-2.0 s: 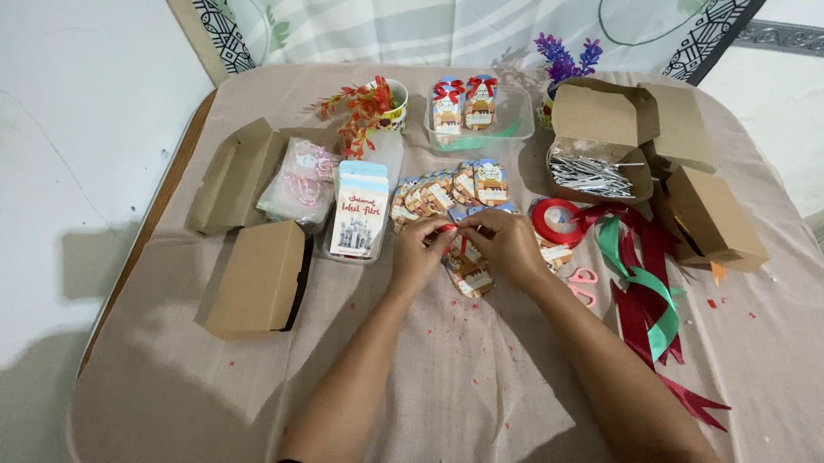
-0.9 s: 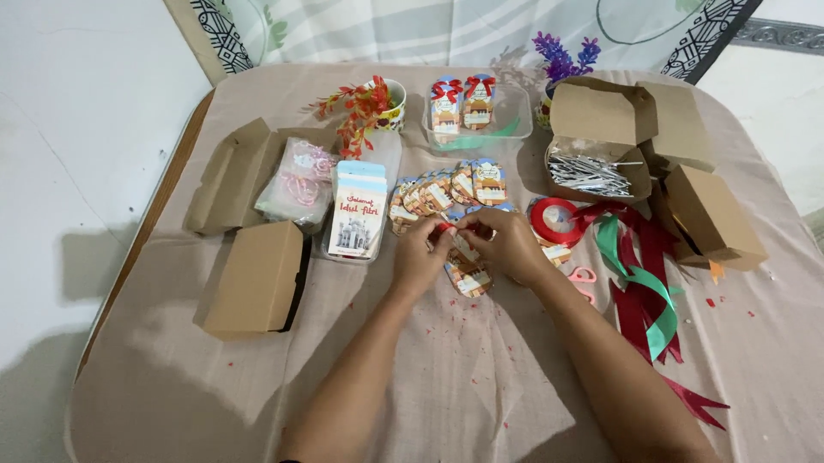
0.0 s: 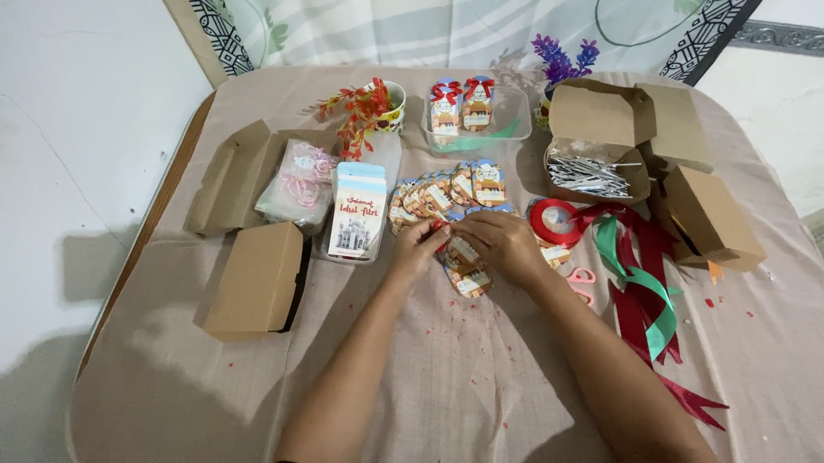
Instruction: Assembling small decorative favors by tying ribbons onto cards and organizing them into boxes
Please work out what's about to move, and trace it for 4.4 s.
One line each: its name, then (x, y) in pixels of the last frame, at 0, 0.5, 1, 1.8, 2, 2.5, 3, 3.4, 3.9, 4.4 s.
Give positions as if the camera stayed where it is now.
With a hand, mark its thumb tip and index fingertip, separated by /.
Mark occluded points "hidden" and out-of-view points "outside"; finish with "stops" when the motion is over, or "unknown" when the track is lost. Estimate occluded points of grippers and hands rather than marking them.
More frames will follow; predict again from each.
small red ribbon bow: (439, 226) (445, 229) (461, 237) (445, 229) (443, 227) (446, 227) (443, 226) (456, 227) (443, 247) (441, 249)
silver twist tie: hidden hidden hidden hidden hidden hidden hidden (456, 217) (447, 229) (448, 232)
left hand: (452, 229)/(448, 241) (452, 229)/(449, 228) (456, 232)/(457, 231) (448, 230)/(445, 227) (449, 228)/(444, 227) (446, 228)/(443, 225) (443, 224)/(442, 221) (447, 224)/(452, 223) (441, 222)/(444, 231) (445, 222)/(445, 232)
right hand: (461, 232)/(454, 226) (463, 226)/(460, 228) (466, 229)/(465, 231) (462, 227)/(458, 224) (460, 226)/(457, 221) (455, 229)/(452, 209) (457, 222)/(454, 231) (459, 226)/(458, 226) (458, 240)/(452, 236) (455, 244)/(449, 242)

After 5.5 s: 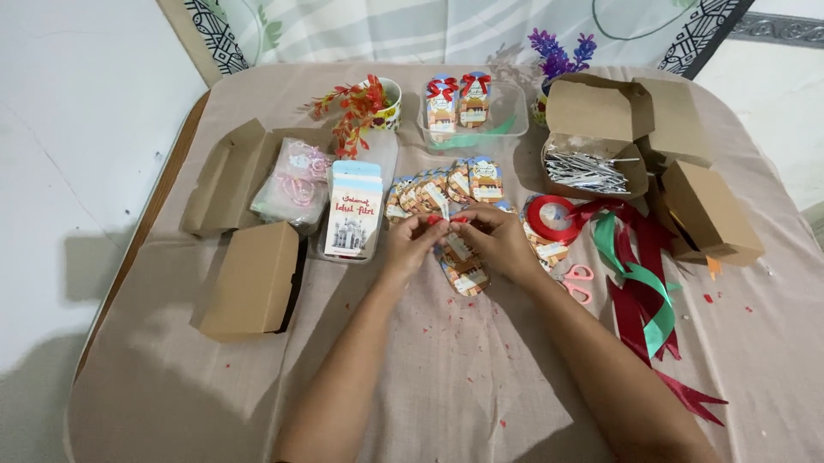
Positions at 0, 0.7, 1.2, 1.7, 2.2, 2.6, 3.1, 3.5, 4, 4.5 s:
left hand: (449, 224)/(442, 226) (452, 229)/(444, 229) (457, 235)/(449, 240) (459, 243)/(447, 231) (455, 244)/(453, 235) (453, 233)/(448, 237) (455, 231)/(449, 235) (451, 236)/(447, 237) (454, 231)/(446, 235) (452, 226)/(447, 229)

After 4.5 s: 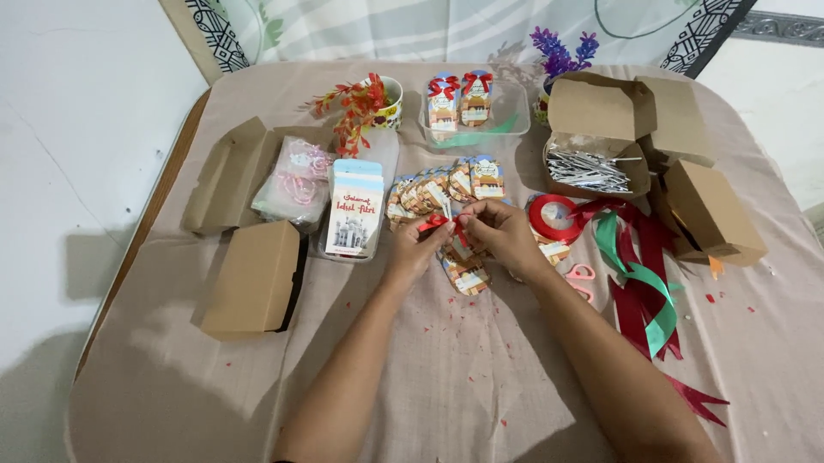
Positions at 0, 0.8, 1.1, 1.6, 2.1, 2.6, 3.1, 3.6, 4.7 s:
small red ribbon bow: (443, 224) (446, 226) (446, 226) (454, 224) (453, 225) (454, 221) (460, 223) (454, 227) (447, 226)
right hand: (464, 222)/(461, 220) (458, 231)/(456, 227) (453, 234)/(453, 230) (454, 231)/(454, 231) (460, 228)/(459, 226) (464, 219)/(461, 221) (465, 213)/(464, 217) (459, 220)/(458, 220) (457, 227)/(453, 221)

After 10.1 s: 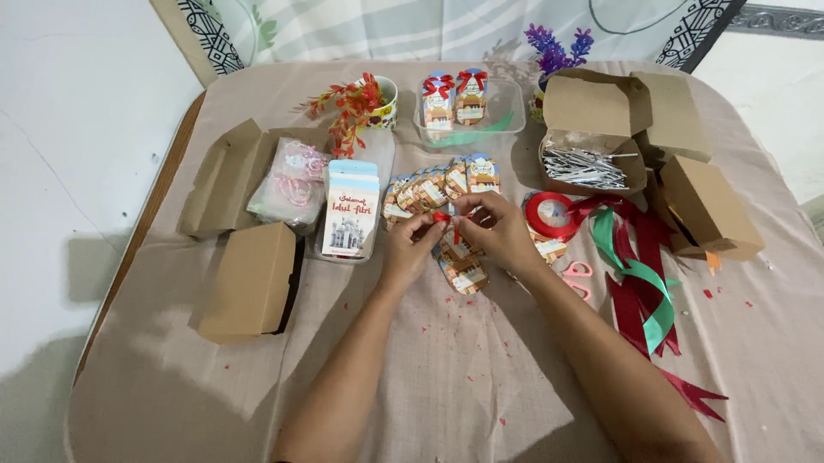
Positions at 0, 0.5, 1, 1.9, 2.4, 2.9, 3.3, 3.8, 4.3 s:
small red ribbon bow: (447, 221) (448, 218) (450, 216) (454, 214) (486, 188) (474, 192) (473, 193) (447, 218) (440, 226)
mosque-print gift tag: hidden hidden hidden hidden (452, 243) (451, 242) (444, 229) (442, 217) (441, 218)
left hand: (447, 224)/(445, 222) (448, 229)/(448, 223) (452, 232)/(456, 225) (448, 226)/(449, 221) (449, 239)/(444, 222) (464, 254)/(457, 222) (449, 236)/(441, 213) (436, 231)/(428, 205) (434, 238)/(427, 206)
right hand: (451, 223)/(454, 205) (454, 218)/(455, 212) (457, 217)/(458, 215) (458, 210)/(455, 205) (488, 187)/(489, 184) (478, 194)/(480, 191) (480, 192)/(482, 187) (455, 218)/(456, 209) (456, 221)/(452, 214)

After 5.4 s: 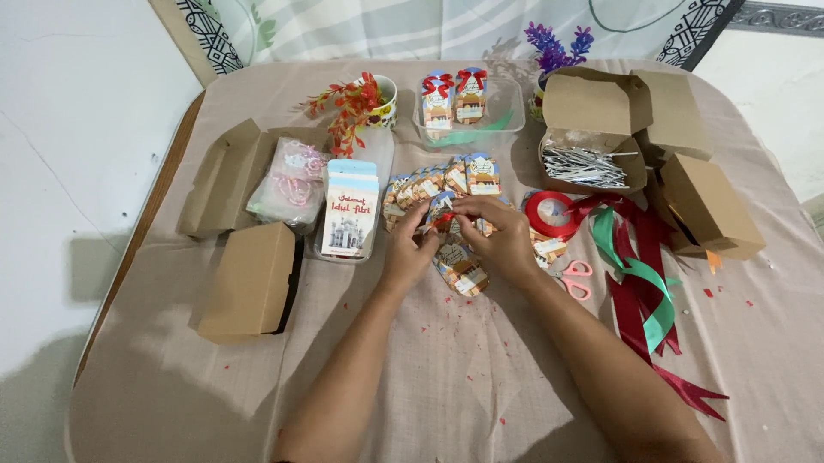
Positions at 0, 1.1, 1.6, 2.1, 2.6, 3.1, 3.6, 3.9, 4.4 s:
mosque-print gift tag: (442, 217) (449, 234) (448, 235) stops
left hand: (435, 232)/(431, 199) (441, 225)/(443, 210) (436, 223)/(444, 210) (446, 223)/(446, 214) (441, 216)/(441, 211) (427, 216)/(442, 208) (427, 215)/(435, 207) (431, 211)/(435, 210) (451, 222)/(445, 217)

